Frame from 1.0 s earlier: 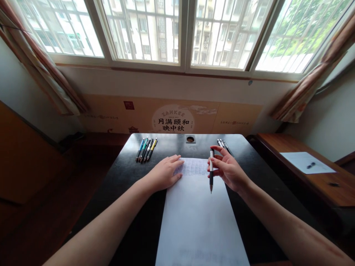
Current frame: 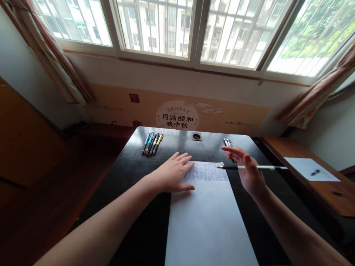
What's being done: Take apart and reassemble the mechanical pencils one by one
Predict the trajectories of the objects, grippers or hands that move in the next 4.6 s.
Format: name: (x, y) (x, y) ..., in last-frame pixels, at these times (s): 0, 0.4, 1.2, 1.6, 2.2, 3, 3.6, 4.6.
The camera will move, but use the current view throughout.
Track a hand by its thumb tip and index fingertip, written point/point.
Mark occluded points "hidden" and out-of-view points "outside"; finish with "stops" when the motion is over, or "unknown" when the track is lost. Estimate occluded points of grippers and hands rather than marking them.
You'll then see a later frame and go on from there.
white and black mechanical pencil: (251, 168) (224, 172) (222, 176) (223, 175) (223, 174) (249, 149) (246, 145) (243, 142)
left hand: (194, 190)/(195, 166) (193, 192)/(196, 168) (193, 193)/(199, 172) (193, 192)/(199, 172) (193, 192)/(199, 171) (191, 163)/(191, 156) (188, 159)/(188, 152) (188, 161)/(188, 153)
right hand: (244, 156)/(224, 156) (208, 174)/(208, 174) (210, 180)/(212, 183) (210, 179)/(212, 182) (211, 178)/(213, 181) (236, 145)/(230, 144) (242, 139)/(240, 147) (244, 146)/(241, 138)

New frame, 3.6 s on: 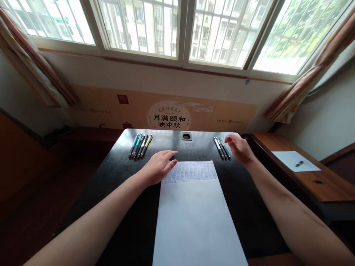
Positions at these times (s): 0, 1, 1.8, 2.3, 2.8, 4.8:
right hand: (228, 137)/(228, 145) (233, 144)/(230, 136) (231, 146)/(228, 143) (227, 147)/(225, 143) (230, 144)/(226, 142) unknown

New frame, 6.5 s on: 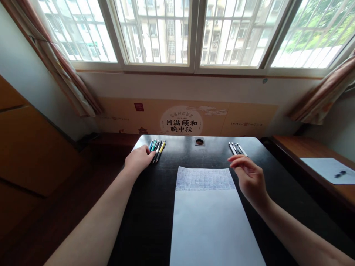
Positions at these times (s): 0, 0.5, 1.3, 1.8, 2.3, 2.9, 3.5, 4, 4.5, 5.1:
green mechanical pencil: (151, 148) (150, 142) (192, 169) (191, 195) (203, 189) (202, 195) (202, 201) stops
left hand: (155, 152)/(149, 156) (148, 147)/(147, 151) (205, 178)/(203, 175) (161, 140)/(176, 156) (202, 195)/(194, 195) (202, 196)/(191, 205) (200, 201)/(189, 212) stops
right hand: (235, 166)/(231, 170) (235, 165)/(233, 169) (211, 183)/(208, 184) (211, 204)/(225, 219) (211, 191)/(226, 211) (208, 200)/(219, 208) (207, 209)/(212, 212) (208, 204)/(212, 210) (208, 212)/(208, 207) (207, 209)/(211, 210)

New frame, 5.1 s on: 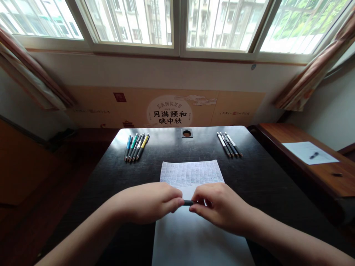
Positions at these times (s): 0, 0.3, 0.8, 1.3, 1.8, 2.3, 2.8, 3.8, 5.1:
green mechanical pencil: (185, 202) (185, 203) (185, 202) (178, 207) (178, 210) (180, 210) (180, 208) (186, 194) (181, 206)
left hand: (183, 203)/(171, 216) (183, 203)/(171, 216) (183, 204)/(171, 216) (182, 215)/(171, 219) (180, 217)/(168, 223) (180, 216)/(167, 221) (180, 215)/(168, 217) (186, 200)/(177, 209) (182, 212)/(174, 226)
right hand: (192, 210)/(196, 210) (190, 212)/(191, 206) (190, 210)/(193, 211) (189, 216)/(192, 215) (186, 220)/(189, 217) (187, 218)/(189, 215) (187, 213)/(188, 213) (193, 200)/(192, 199) (187, 210)/(189, 215)

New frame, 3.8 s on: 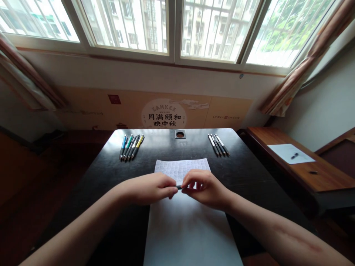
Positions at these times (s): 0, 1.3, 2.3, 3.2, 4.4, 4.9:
green mechanical pencil: (177, 187) (173, 198) (175, 185) (157, 161) (167, 186) (165, 176)
sheet of paper with rows of writing: (187, 211) (187, 211) (187, 211) (187, 211) (187, 211) (198, 206)
thin inner lead tube: hidden hidden hidden (181, 168) (161, 190) (161, 190)
metal pencil tip cone: hidden hidden (184, 185) (193, 164) (190, 174) (188, 175)
left hand: (177, 192)/(169, 201) (173, 203)/(166, 215) (175, 191)/(168, 202) (167, 166)/(166, 168) (159, 184)/(158, 192) (160, 178)/(160, 182)
right hand: (183, 192)/(183, 191) (178, 202)/(180, 207) (183, 189)/(182, 187) (194, 166)/(193, 167) (191, 174)/(189, 176) (190, 174)/(187, 176)

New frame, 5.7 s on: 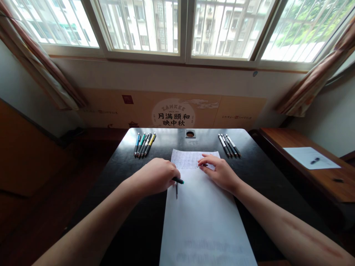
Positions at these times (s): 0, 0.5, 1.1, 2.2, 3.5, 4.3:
green mechanical pencil: (177, 180) (185, 172) (182, 175) (187, 178) (194, 182) (205, 183)
metal pencil tip cone: hidden hidden hidden (207, 173) hidden (218, 177)
left hand: (172, 180)/(174, 184) (192, 175)/(193, 172) (180, 175)/(187, 178) (185, 184)/(190, 179) (200, 178)/(195, 177) (175, 147)/(173, 152)
right hand: (202, 167)/(199, 168) (195, 174)/(193, 177) (208, 155)/(201, 156) (207, 173)/(204, 173) (204, 169)/(201, 166) (203, 164)/(201, 162)

